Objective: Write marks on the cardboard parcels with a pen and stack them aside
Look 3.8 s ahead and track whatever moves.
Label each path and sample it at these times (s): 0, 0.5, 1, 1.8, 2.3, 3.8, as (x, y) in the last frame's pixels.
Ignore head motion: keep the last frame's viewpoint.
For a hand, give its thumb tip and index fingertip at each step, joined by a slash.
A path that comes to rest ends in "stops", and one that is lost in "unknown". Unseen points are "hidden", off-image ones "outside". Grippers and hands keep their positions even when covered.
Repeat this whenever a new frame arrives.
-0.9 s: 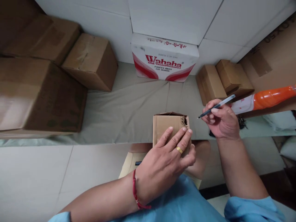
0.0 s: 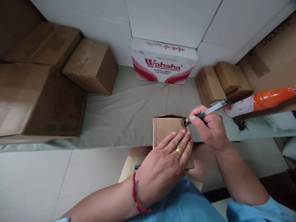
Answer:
pen: (206, 112) (208, 110) (206, 109) (199, 122) (191, 115) (191, 115)
black smartphone: (216, 127) (216, 127) (216, 127) (216, 127) (217, 123) (216, 144)
left hand: (189, 163)/(193, 141) (189, 165)/(193, 142) (189, 164)/(193, 141) (180, 169)/(188, 161) (151, 152)/(142, 131) (159, 164)/(169, 159)
right hand: (191, 116)/(190, 122) (191, 113)/(191, 121) (192, 112)/(191, 118) (199, 119)/(195, 116) (209, 124)/(223, 121) (210, 146)/(216, 141)

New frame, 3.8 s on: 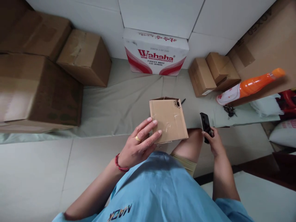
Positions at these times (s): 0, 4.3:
cardboard box with torn corner: (168, 120) (79, 92)
black smartphone: (206, 127) (213, 114)
left hand: (155, 142)/(163, 133) (92, 111)/(71, 106)
right hand: (201, 131)/(208, 127) (189, 130)/(183, 130)

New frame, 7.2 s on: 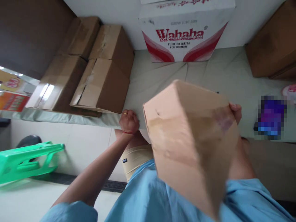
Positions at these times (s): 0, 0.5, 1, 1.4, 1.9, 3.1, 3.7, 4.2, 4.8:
long narrow cardboard parcel: (192, 142) (174, 114) (172, 114) (169, 106) (178, 107) (148, 109) (175, 98) (172, 92) (173, 110)
right hand: (225, 102)/(218, 109) (204, 102)/(196, 105) (210, 109)/(201, 109) (218, 99)/(204, 108) (225, 103)/(210, 99) (201, 119)/(189, 111) (207, 99)/(195, 112) (203, 91)/(203, 83) (209, 96)/(205, 100)

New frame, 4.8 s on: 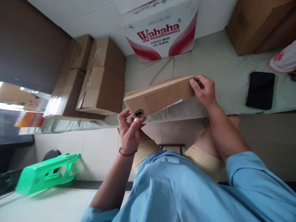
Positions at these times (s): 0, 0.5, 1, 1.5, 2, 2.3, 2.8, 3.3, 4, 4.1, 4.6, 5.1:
pen: (201, 83) (201, 83) (201, 83) (200, 81) (137, 81) (141, 81) (141, 84) (139, 84) (140, 85) (140, 85) (140, 84) (141, 81)
long narrow cardboard parcel: (160, 97) (163, 104) (171, 104) (170, 104) (167, 108) (168, 109) (166, 110) (166, 110) (164, 110) stops
left hand: (139, 118)/(130, 111) (137, 115)/(137, 113) (153, 105)/(146, 99) (153, 104)/(148, 100) stops
right hand: (189, 78)/(190, 85) (200, 88)/(199, 89) (211, 75)/(213, 72) (209, 85)/(213, 80) (133, 95)/(135, 93) (140, 95)/(142, 95) (141, 96)/(141, 98) (140, 96)/(144, 98) (140, 96)/(140, 98) (140, 96)/(141, 98) (141, 95)/(141, 96) (141, 93)/(142, 95)

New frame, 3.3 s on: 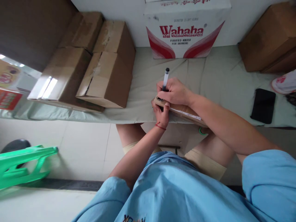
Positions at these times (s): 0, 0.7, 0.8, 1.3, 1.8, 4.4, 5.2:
pen: (165, 81) (166, 82) (165, 82) (166, 81) (167, 79) (216, 99) (216, 99)
black smartphone: (263, 106) (263, 106) (263, 106) (263, 106) (263, 106) (262, 114) (172, 114)
long narrow cardboard parcel: (183, 112) (183, 112) (183, 112) (183, 112) (183, 112) (181, 101) (181, 101)
left hand: (167, 102)/(160, 99) (167, 102)/(161, 99) (167, 101)/(161, 99) (167, 101)/(161, 99) (168, 101)/(160, 99) (146, 104)/(147, 106) (154, 114)/(170, 121)
right hand: (159, 94)/(164, 96) (159, 94)/(159, 95) (159, 93)/(159, 96) (160, 92)/(160, 94) (162, 91)/(162, 93) (249, 123)/(265, 120) (178, 136)/(186, 107)

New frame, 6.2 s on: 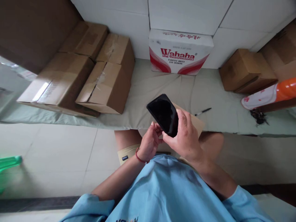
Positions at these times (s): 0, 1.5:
black smartphone: (164, 115) (239, 115)
left hand: (155, 121)/(163, 127) (165, 133)/(164, 139)
right hand: (167, 130)/(174, 108) (227, 112)/(238, 109)

